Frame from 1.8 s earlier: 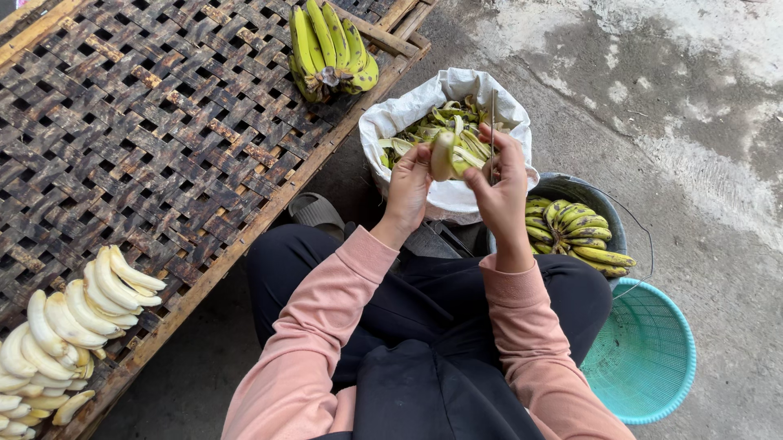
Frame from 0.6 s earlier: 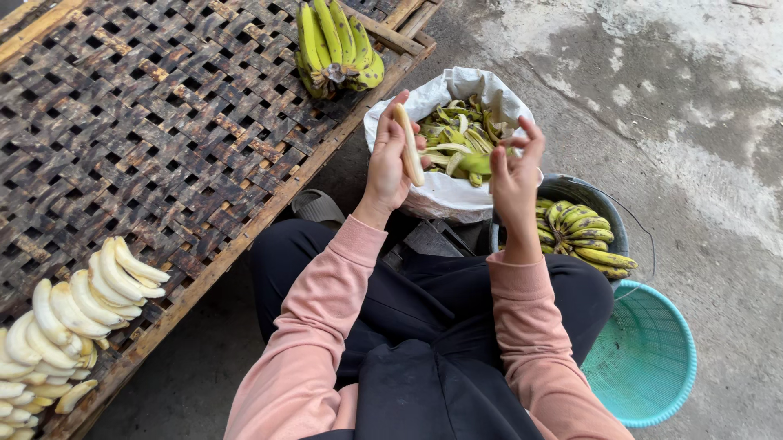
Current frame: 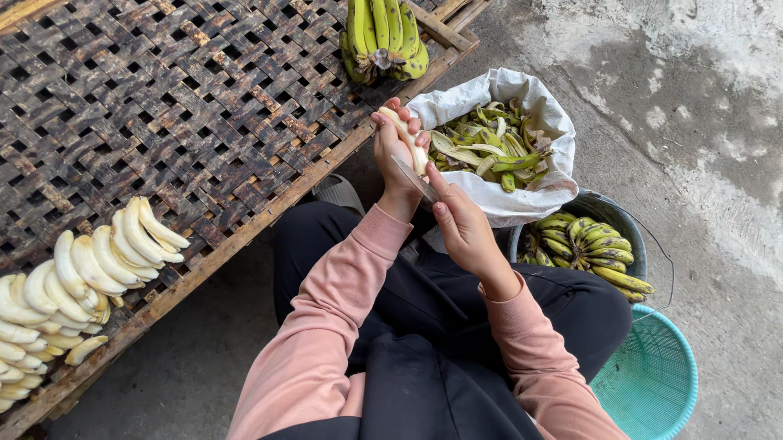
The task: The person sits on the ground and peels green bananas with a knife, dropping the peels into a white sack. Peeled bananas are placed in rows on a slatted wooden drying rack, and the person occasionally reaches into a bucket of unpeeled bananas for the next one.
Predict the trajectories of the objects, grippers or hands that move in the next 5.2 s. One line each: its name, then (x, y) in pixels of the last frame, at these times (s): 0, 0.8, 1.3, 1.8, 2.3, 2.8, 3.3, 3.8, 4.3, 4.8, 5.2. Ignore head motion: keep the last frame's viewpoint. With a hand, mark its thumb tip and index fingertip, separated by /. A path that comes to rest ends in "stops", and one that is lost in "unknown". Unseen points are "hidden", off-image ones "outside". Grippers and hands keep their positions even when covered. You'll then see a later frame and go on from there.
kitchen knife: (420, 183) (428, 167) (458, 206) (492, 168) (527, 129) (525, 131) (548, 131) (527, 136) (526, 137) (504, 149) (524, 150)
banana: (405, 138) (432, 157) (449, 176) (446, 163) (191, 151) (166, 208) stops
banana: (357, 26) (357, 26) (357, 26) (357, 26) (357, 26) (357, 26) (356, 23) (371, 23) (456, 61) (481, 137) (494, 160)
left hand: (372, 112)/(394, 100) (404, 122)/(426, 124) (433, 140)/(447, 142) (447, 132)/(472, 118) (207, 151)/(190, 142) (244, 100)/(220, 86) (380, 55)/(353, 6) (382, 30)/(383, 12) (468, 66)/(450, 43) (481, 145)/(497, 125) (496, 159)/(499, 150)
right hand: (437, 204)/(431, 165) (449, 194)/(445, 157) (458, 187)/(455, 151) (495, 177)/(489, 129) (531, 170)/(559, 125) (524, 168)/(560, 121) (544, 164)/(585, 122) (525, 167)/(561, 123) (523, 163)/(562, 124) (504, 169)/(531, 129) (536, 156)/(510, 154)

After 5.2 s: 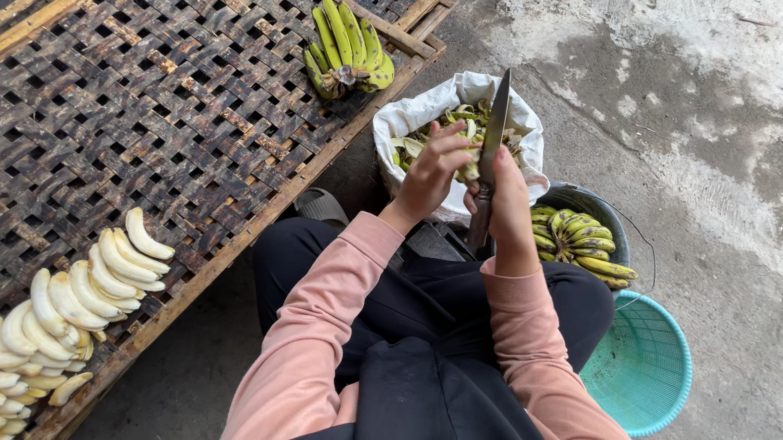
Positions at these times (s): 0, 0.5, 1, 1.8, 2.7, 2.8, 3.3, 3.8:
kitchen knife: (492, 149) (494, 159) (498, 143) (500, 150) (490, 150) (491, 151) (497, 152) (401, 188)
banana: (462, 161) (380, 109) (445, 143) (461, 163) (446, 159) (447, 160) (439, 153) (389, 140)
left hand: (466, 160)/(466, 151) (383, 109)/(352, 88) (443, 147)/(449, 129) (451, 151)/(461, 149) (438, 149)/(448, 135) (443, 149)/(452, 140) (422, 140)/(438, 128) (370, 116)/(371, 94)
right hand: (504, 153)/(480, 154) (506, 148)/(496, 141) (488, 155)/(493, 154) (480, 153)/(473, 150) (465, 160)/(468, 141) (462, 156)/(465, 147) (481, 155)/(484, 137) (417, 207)/(415, 168)

